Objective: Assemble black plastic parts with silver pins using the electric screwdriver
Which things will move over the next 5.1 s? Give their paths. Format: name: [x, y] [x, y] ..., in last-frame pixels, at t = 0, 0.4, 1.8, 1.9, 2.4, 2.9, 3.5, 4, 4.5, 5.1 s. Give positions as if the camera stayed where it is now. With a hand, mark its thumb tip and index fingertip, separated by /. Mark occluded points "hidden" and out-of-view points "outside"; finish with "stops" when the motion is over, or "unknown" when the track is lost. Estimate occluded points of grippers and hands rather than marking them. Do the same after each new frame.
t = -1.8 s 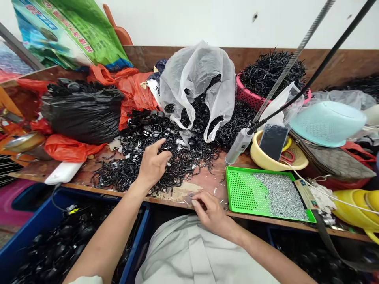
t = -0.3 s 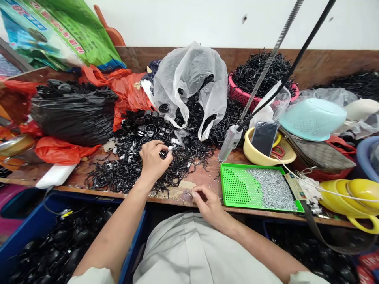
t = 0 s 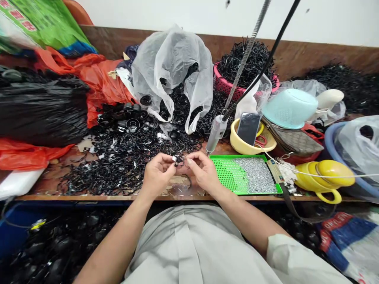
small black and white plastic part: [176, 160] [175, 172] [167, 177] [167, 177] [172, 176] [172, 174] [180, 169] [207, 176] [187, 190] [177, 191]
left hand: [177, 165]/[174, 162] [174, 177]/[174, 174] [170, 183]/[168, 174] [169, 183]/[168, 173] [174, 181]/[172, 174] [176, 180]/[173, 172] [184, 173]/[185, 167] [174, 133]/[178, 129] [173, 133]/[177, 132] [175, 194]/[180, 184]
right hand: [188, 162]/[187, 162] [179, 169]/[178, 171] [178, 181]/[178, 181] [177, 180]/[178, 181] [178, 172]/[179, 175] [176, 173]/[176, 174] [184, 176]/[179, 169] [204, 183]/[207, 174] [188, 199]/[188, 188] [177, 200]/[177, 187]

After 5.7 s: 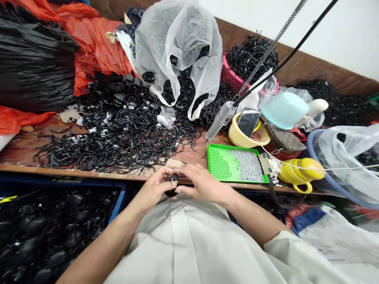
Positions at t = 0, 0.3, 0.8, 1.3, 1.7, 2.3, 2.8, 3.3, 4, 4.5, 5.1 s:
round black plastic housing: [171, 188] [187, 174] [162, 153] [168, 169] [174, 169] [158, 178] [157, 171] [164, 172] [172, 174] [170, 181] [163, 170]
left hand: [179, 181]/[177, 176] [192, 174]/[190, 167] [163, 151]/[159, 145] [169, 168]/[164, 161] [177, 169]/[173, 163] [165, 172]/[158, 171] [169, 171]/[162, 168] [167, 173]/[167, 165] [175, 172]/[171, 168] [166, 174]/[167, 174] [160, 167]/[163, 163]
right hand: [180, 189]/[176, 172] [199, 169]/[196, 162] [192, 171]/[189, 172] [188, 174]/[189, 167] [176, 176]/[175, 166] [170, 151]/[170, 150] [163, 170]/[157, 167] [170, 153]/[171, 151] [174, 162]/[179, 166] [171, 168]/[179, 172] [170, 161]/[173, 165]

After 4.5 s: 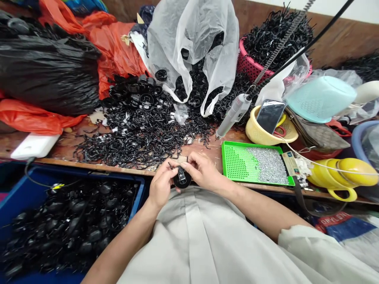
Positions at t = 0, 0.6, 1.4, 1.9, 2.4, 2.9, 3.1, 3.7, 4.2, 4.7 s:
round black plastic housing: [182, 178] [175, 167] [186, 166] [183, 163] [175, 164] [168, 159] [173, 166] [174, 167] stops
small black plastic cover piece: hidden hidden hidden hidden hidden hidden hidden hidden [197, 150] [206, 159]
left hand: [178, 172]/[179, 171] [172, 164]/[176, 160] [183, 155]/[182, 155] [181, 153]/[179, 153] [170, 154]/[171, 156] [159, 151]/[163, 152] [167, 154]/[169, 156] [169, 156]/[171, 159] [175, 158]/[176, 160] [173, 155]/[176, 159]
right hand: [183, 166]/[191, 170] [182, 158]/[185, 162] [192, 150]/[189, 149] [189, 155]/[189, 158] [186, 157]/[185, 161] [173, 154]/[178, 159] [174, 157]/[179, 161] [194, 125]/[192, 119] [200, 151]/[193, 154] [207, 162]/[202, 154]

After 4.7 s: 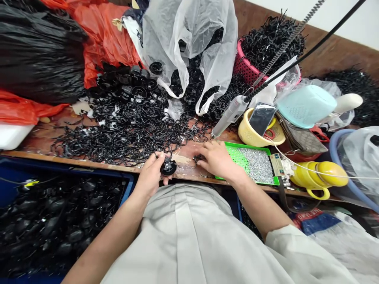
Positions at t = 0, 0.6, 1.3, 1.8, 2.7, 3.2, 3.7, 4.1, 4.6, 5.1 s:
gray electric screwdriver: [230, 115] [230, 115] [230, 115] [230, 115] [230, 115] [230, 115] [230, 115] [255, 104] [266, 121] [263, 124]
round black plastic housing: [168, 166] [171, 166] [167, 165] [169, 163] [173, 167] [181, 171] [205, 163] [189, 147] [207, 147] [214, 157]
small black plastic cover piece: [199, 159] [196, 141] [176, 159] [171, 158] hidden hidden hidden hidden hidden hidden
left hand: [166, 153]/[168, 157] [157, 148]/[172, 157] [170, 163]/[167, 154] [176, 165]/[171, 157] [178, 169]/[175, 154] [185, 177]/[186, 163] [208, 160]/[203, 155] [196, 148]/[189, 144] [213, 147]/[204, 142] [220, 155]/[212, 153]
right hand: [199, 161]/[195, 153] [186, 158]/[189, 141] [179, 168]/[176, 146] [174, 173]/[171, 153] [178, 164]/[175, 159] [185, 171]/[186, 172] [238, 125]/[241, 110] [241, 126]/[242, 114] [246, 128]/[248, 124] [244, 131]/[246, 128]

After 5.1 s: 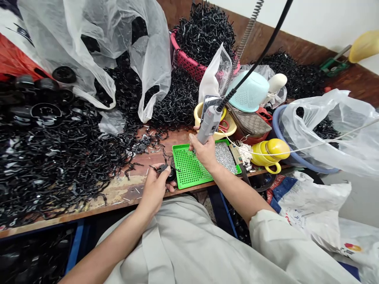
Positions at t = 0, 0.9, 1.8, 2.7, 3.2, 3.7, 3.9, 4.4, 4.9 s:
gray electric screwdriver: [209, 124] [192, 136] [211, 126] [201, 130] [217, 123] [212, 127] [213, 127] [216, 128] [200, 134]
round black plastic housing: [168, 173] [165, 177] [171, 179] stops
left hand: [173, 169]/[166, 167] [174, 172]/[167, 170] [173, 167]/[168, 172] [171, 171]/[168, 174] [172, 172]/[167, 174] [170, 168]/[169, 172] [181, 178]/[170, 174] [183, 183]/[171, 175] [184, 184]/[171, 175]
right hand: [190, 136]/[195, 132] [166, 154]/[170, 148] [192, 137]/[195, 134] [175, 145]/[177, 140] [192, 136]/[195, 127] [194, 137]/[199, 133] [195, 138]/[198, 134] [197, 139]/[204, 127] [171, 151]/[173, 143]

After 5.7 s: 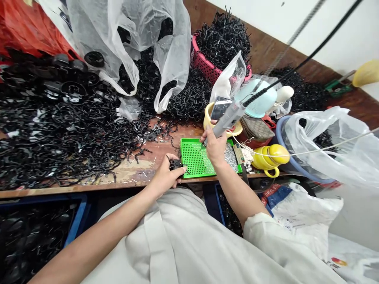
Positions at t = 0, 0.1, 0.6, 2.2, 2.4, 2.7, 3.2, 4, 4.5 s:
gray electric screwdriver: [226, 121] [225, 120] [223, 121] [196, 123] [181, 116] [185, 116] [183, 115] [180, 114] [180, 114]
right hand: [207, 126]/[212, 123] [206, 127]/[210, 124] [207, 128]/[211, 123] [178, 128]/[183, 123] [164, 127]/[172, 122] [169, 128]/[176, 123] unknown

